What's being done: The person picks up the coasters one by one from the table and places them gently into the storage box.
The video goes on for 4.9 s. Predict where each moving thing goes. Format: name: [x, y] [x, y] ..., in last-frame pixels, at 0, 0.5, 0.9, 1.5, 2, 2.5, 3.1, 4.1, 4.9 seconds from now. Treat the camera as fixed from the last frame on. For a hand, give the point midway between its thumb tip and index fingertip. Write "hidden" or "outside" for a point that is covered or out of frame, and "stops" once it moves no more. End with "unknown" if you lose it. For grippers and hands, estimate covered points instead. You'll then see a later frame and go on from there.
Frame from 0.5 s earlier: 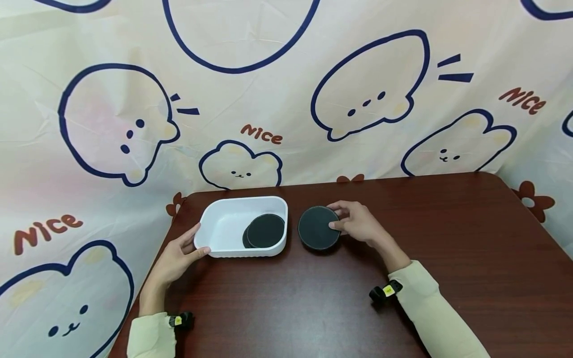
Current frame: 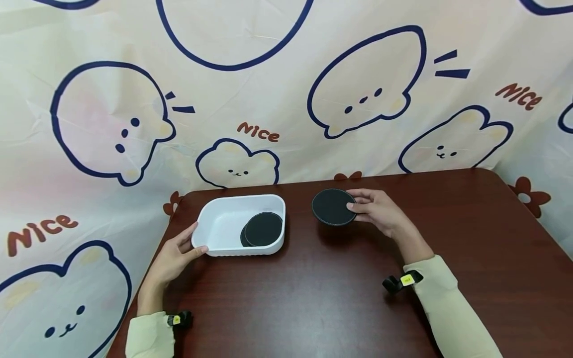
round black coaster: [334, 207] [339, 206] [335, 208] [317, 210] [298, 212] [276, 214] [253, 217] [255, 222] [253, 230]
right hand: [341, 199] [347, 197] [344, 199] [327, 201] [308, 203] [286, 206] [263, 209] [260, 212] [271, 205]

